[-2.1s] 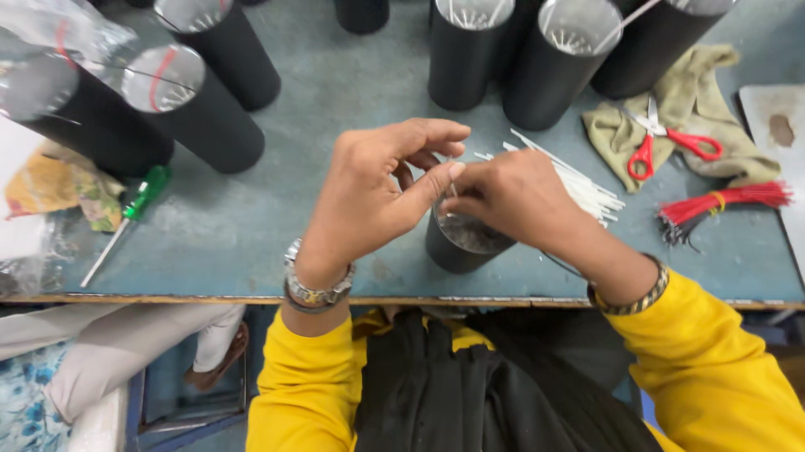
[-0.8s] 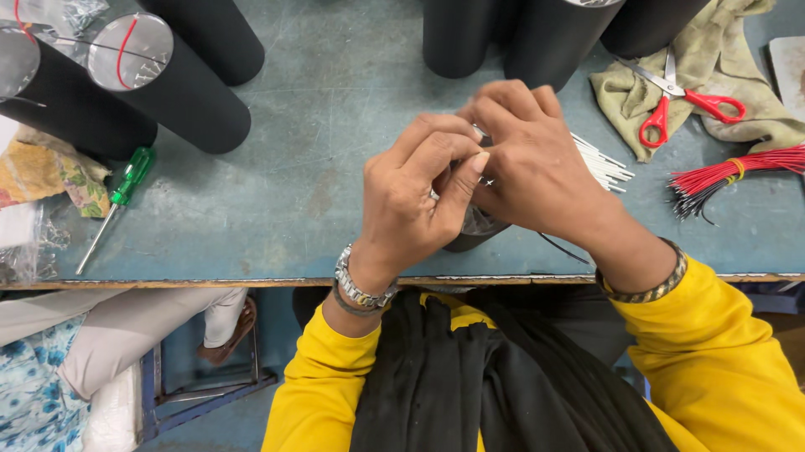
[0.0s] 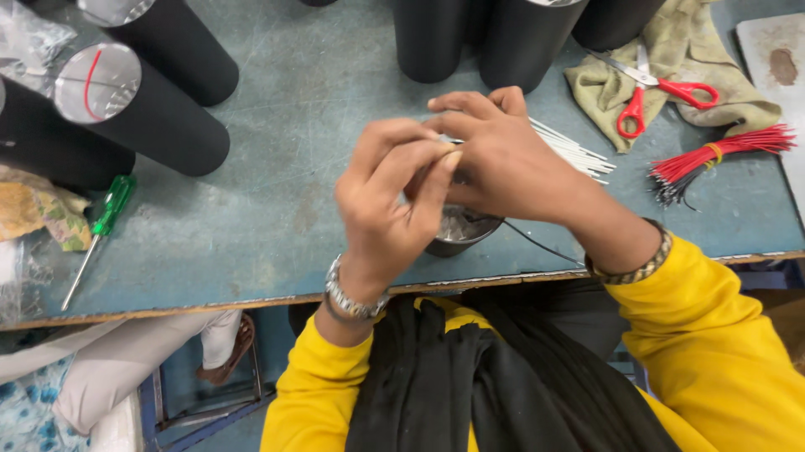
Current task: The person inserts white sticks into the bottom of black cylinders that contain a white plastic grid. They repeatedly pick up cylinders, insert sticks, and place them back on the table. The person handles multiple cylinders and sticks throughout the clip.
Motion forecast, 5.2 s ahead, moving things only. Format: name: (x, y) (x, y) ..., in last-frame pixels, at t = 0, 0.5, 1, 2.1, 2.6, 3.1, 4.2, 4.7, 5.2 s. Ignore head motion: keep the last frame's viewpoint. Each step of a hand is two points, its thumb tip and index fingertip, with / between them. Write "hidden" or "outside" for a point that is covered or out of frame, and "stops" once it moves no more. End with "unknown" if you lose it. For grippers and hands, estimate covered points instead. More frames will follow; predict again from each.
black cylinder: (460, 229) (453, 187) (453, 187) (453, 187) (458, 187) (465, 198) (458, 213) (448, 219) (450, 209)
thin white stick: (453, 148) (420, 149) stops
thin white stick: hidden (523, 124) (585, 122) (615, 113) (603, 97) (578, 113) (494, 156) (465, 200) (468, 186)
left hand: (451, 152)/(441, 147) (510, 255)/(521, 234) (495, 219)/(491, 216) (498, 215)/(494, 211) (495, 195)/(489, 184) (479, 206)/(472, 198) (468, 204)/(463, 199) (474, 176)/(470, 160) (473, 198)/(473, 172)
right hand: (438, 194)/(431, 161) (545, 157)/(553, 153) (560, 150)/(557, 138) (557, 158)/(569, 131) (519, 172)/(528, 142) (508, 181)/(511, 160) (488, 198)/(486, 192) (472, 219)/(467, 190) (480, 204)/(482, 190)

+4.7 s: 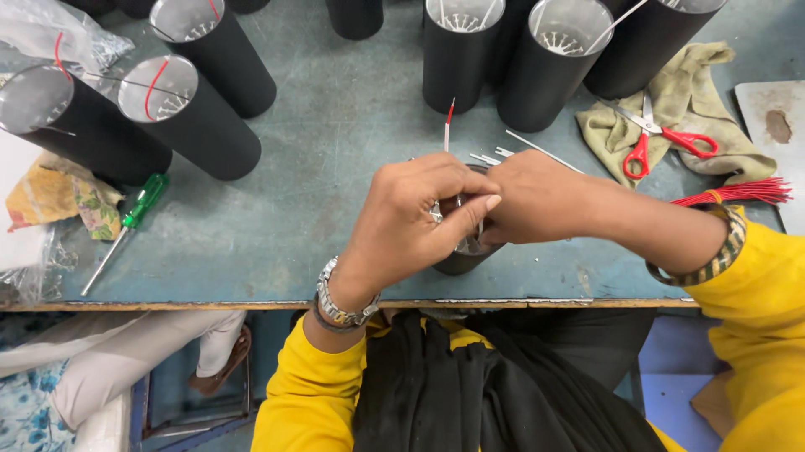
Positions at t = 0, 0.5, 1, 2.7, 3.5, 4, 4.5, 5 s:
black cylinder: (465, 239) (468, 229) (473, 222) (440, 156) (503, 37) (499, 52) stops
black cylinder: (189, 117) (189, 117) (189, 117) (189, 117) (189, 117) (189, 117) (236, 131) (469, 202)
pile of white sticks: (497, 157) (497, 157) (497, 157) (535, 197) (535, 195) (525, 197) (528, 201) (554, 197)
left hand: (494, 199)/(491, 185) (491, 220)/(493, 196) (514, 206)/(504, 204) (462, 148)/(421, 120) (510, 107)/(439, 19) (442, 53)/(413, 16) (242, 102)/(218, 103) (458, 236)/(450, 217)
right hand: (484, 243)/(481, 216) (493, 230)/(496, 217) (493, 226)/(495, 211) (508, 219)/(516, 183) (504, 216)/(507, 195) (524, 191)/(522, 183) (524, 181)/(521, 177) (539, 183)/(539, 174)

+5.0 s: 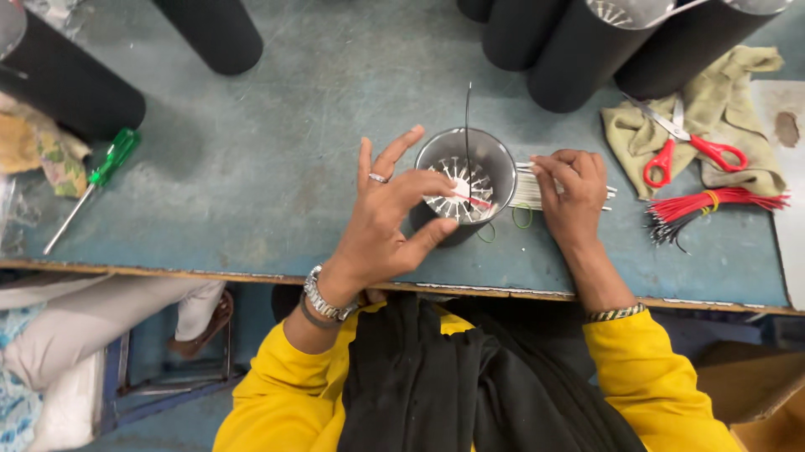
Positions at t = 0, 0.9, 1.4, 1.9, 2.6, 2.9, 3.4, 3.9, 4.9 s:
black cylinder: (463, 186) (470, 195) (454, 197) (456, 198) (460, 196) (457, 203) (457, 204) (457, 204) (449, 211)
thin white stick: hidden (650, 235) (595, 166) (600, 166) (618, 150) (604, 149) (569, 128) (508, 153) (461, 181)
left hand: (449, 221)/(442, 200) (464, 192)/(463, 192) (466, 215)/(466, 215) (472, 213)/(472, 213) (477, 212)/(474, 204) (464, 213)/(450, 185) (463, 187)/(446, 176) (433, 188)/(435, 170) (405, 175)/(413, 140)
right hand: (538, 170)/(540, 161) (581, 221)/(577, 212) (533, 188)/(539, 174) (539, 190)/(547, 176) (523, 179)/(536, 170) (507, 184)/(515, 166) (480, 166)/(484, 150) (465, 167)/(473, 154) (433, 197)/(437, 189)

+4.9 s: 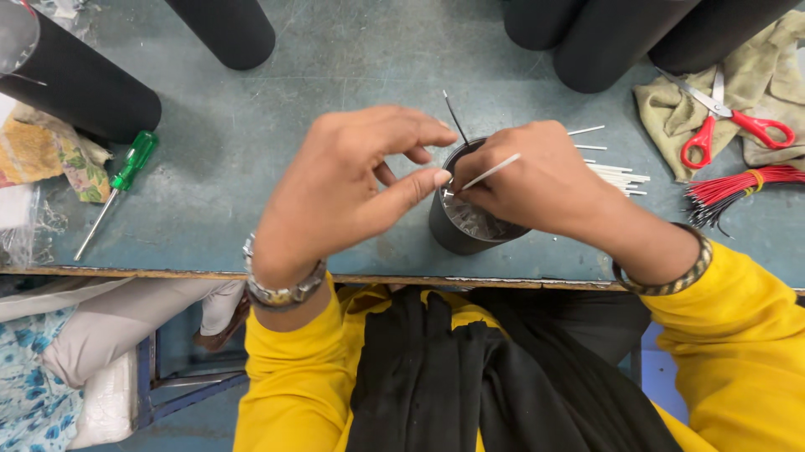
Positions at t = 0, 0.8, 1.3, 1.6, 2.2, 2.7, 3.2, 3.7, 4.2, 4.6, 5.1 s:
black cylinder: (478, 203) (429, 222) (424, 214) (429, 214) (441, 210) (439, 214) (461, 205) (471, 206) (474, 204) (485, 213) (499, 215)
thin white stick: (491, 172) (427, 177) (397, 179) (401, 179) (435, 182) (460, 168) (461, 173) (462, 178) (454, 172) hidden hidden
left hand: (441, 172)/(449, 134) (427, 177)/(426, 158) (361, 164)/(356, 157) (352, 163)/(344, 161) (399, 168)/(387, 167) (433, 174)/(425, 156) (467, 165)/(460, 161) (454, 149)/(450, 155) (445, 138)/(440, 143) (492, 143)/(477, 140) (509, 167)/(491, 151)
right hand: (461, 190)/(465, 182) (403, 199)/(407, 186) (406, 199)/(406, 191) (414, 197)/(417, 192) (434, 193)/(441, 191) (424, 189)/(428, 185) (453, 195)/(455, 188) (459, 191)/(475, 183) (460, 189)/(463, 179) (485, 188)/(493, 175) (490, 207)/(498, 198)

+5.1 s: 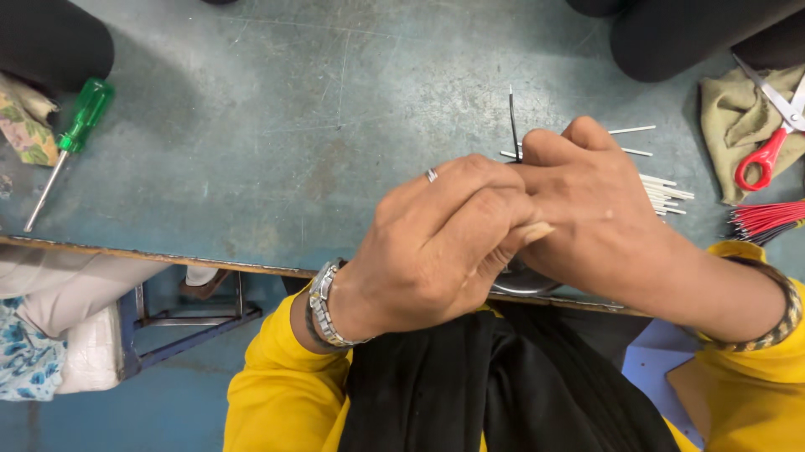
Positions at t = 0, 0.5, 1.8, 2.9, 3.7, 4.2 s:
black cylinder: (518, 257) (511, 232) (511, 232) (511, 232) (507, 233) (505, 234)
thin white stick: hidden hidden (565, 112) (698, 140) (799, 103) (639, 134)
left hand: (546, 225)/(529, 207) (457, 148)/(461, 135) (548, 216)/(559, 196) (562, 225)/(545, 226) (545, 216)/(539, 201) (536, 221)/(534, 201)
right hand: (505, 226)/(516, 222) (562, 219)/(560, 182) (624, 129)/(621, 120) (611, 177)/(611, 156) (604, 189)/(622, 173) (545, 212)/(565, 200)

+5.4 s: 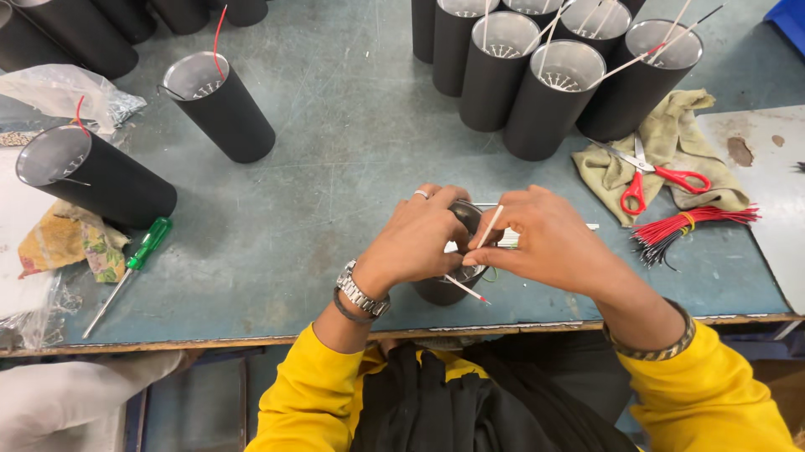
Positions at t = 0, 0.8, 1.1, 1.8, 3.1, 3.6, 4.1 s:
black cylinder: (450, 257) (455, 267) (458, 267) (474, 264) hidden hidden hidden
thin white stick: hidden hidden hidden hidden (502, 187) (534, 157) (621, 166)
left hand: (460, 262)/(464, 250) (493, 225)/(483, 216) (494, 219)/(478, 219) (498, 220)/(479, 222) unknown
right hand: (472, 261)/(481, 247) (475, 260)/(497, 235) (485, 251)/(502, 234) (483, 248)/(488, 229) (536, 207)/(540, 206) (546, 184)/(556, 183) (590, 205)/(600, 183)

